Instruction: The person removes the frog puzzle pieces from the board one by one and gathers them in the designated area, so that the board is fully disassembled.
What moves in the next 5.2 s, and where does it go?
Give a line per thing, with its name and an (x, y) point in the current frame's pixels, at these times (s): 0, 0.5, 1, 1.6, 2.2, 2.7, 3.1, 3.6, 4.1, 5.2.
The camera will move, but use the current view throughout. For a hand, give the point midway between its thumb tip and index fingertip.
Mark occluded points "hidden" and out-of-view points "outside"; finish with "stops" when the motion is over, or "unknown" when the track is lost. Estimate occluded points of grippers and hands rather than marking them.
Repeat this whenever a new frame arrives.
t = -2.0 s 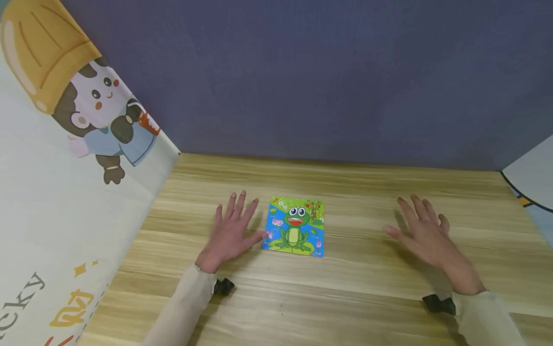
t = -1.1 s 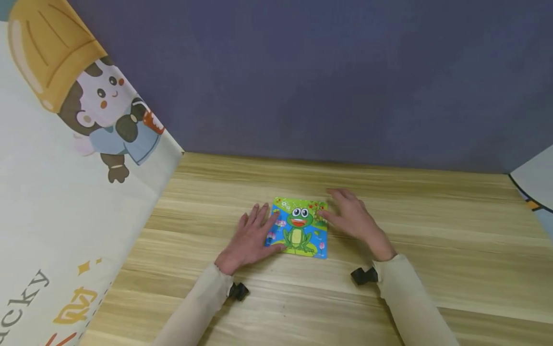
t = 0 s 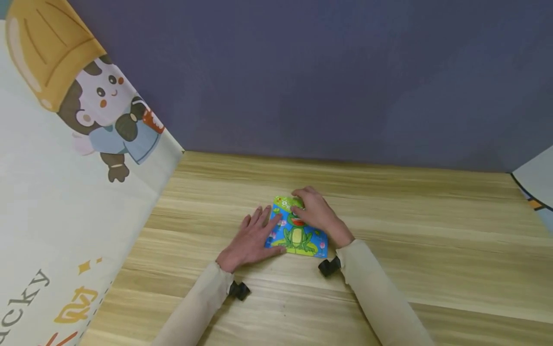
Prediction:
green and blue corner puzzle piece: (283, 206) (283, 206) (282, 206) (282, 206) (284, 205) (283, 207) (294, 199) (315, 197) (334, 199) (345, 194)
right hand: (293, 201) (287, 203) (283, 206) (283, 206) (284, 205) (286, 203) (300, 195) (323, 192) (342, 194) (353, 188)

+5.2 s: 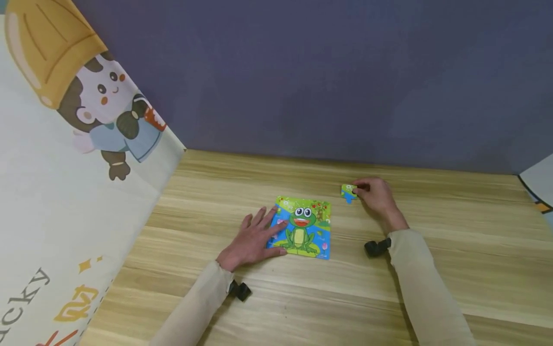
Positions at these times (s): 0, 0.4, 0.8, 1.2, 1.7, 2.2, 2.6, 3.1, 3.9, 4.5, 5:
frog eyes puzzle piece: (303, 210) (303, 210) (303, 210) (303, 210) (303, 210) (299, 208) (299, 208) (302, 207) (306, 204) (321, 201) (351, 201)
right hand: (357, 187) (355, 187) (354, 185) (328, 192) (298, 205) (293, 212) (293, 211) (300, 206) (312, 197) (328, 194) (360, 195)

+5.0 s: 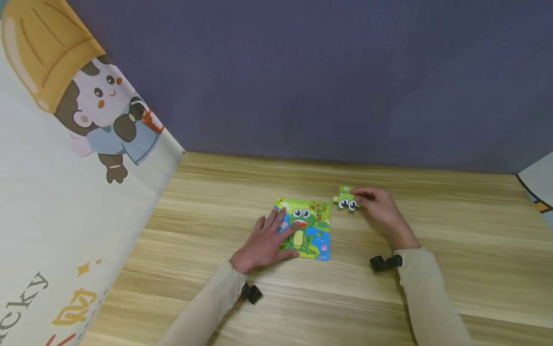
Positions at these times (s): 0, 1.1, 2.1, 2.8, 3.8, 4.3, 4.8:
frog eyes puzzle piece: (347, 202) (372, 195) (368, 200) (372, 191) stops
right hand: (357, 196) (382, 188) (378, 194) (374, 185) (316, 202) (311, 213) (311, 218)

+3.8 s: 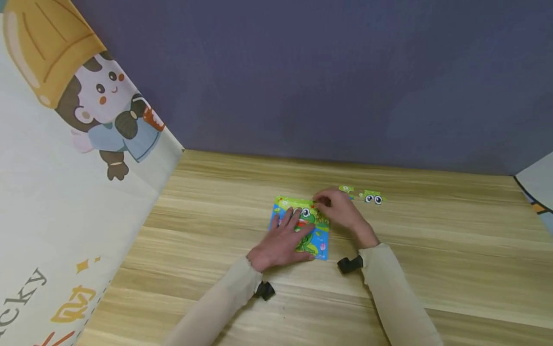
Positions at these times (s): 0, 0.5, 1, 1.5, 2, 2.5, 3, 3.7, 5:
green fruit tree puzzle piece: (319, 214) (319, 214) (318, 212) (319, 211) (322, 206) (323, 206) (325, 203) (331, 202) (390, 205)
right hand: (317, 203) (312, 213) (312, 219) (313, 219) (318, 203) (325, 199) (330, 198) (337, 193) (399, 195)

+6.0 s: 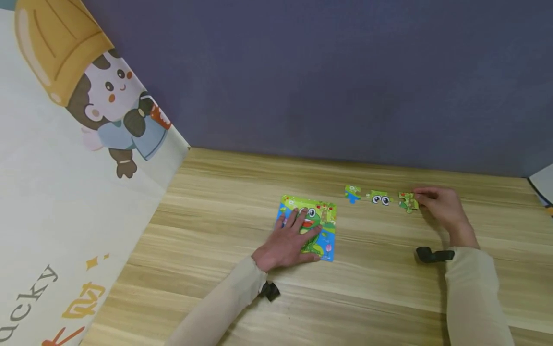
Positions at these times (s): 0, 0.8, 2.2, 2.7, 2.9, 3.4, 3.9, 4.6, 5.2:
right hand: (419, 193) (421, 193) (322, 206) (299, 219) (298, 222) (294, 224) (294, 223) (298, 218) (302, 215)

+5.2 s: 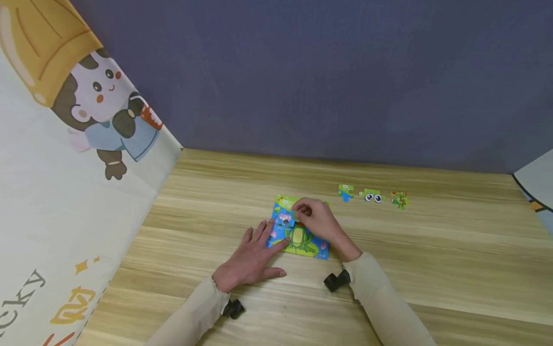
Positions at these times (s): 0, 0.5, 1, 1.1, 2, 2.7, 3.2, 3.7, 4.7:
blue puzzle piece with pink lotus: (285, 220) (298, 212) (319, 210) (325, 210) (345, 214) stops
right hand: (295, 214) (308, 208) (332, 207) (338, 206) (356, 208) (350, 214) (352, 215) (354, 213) (306, 217)

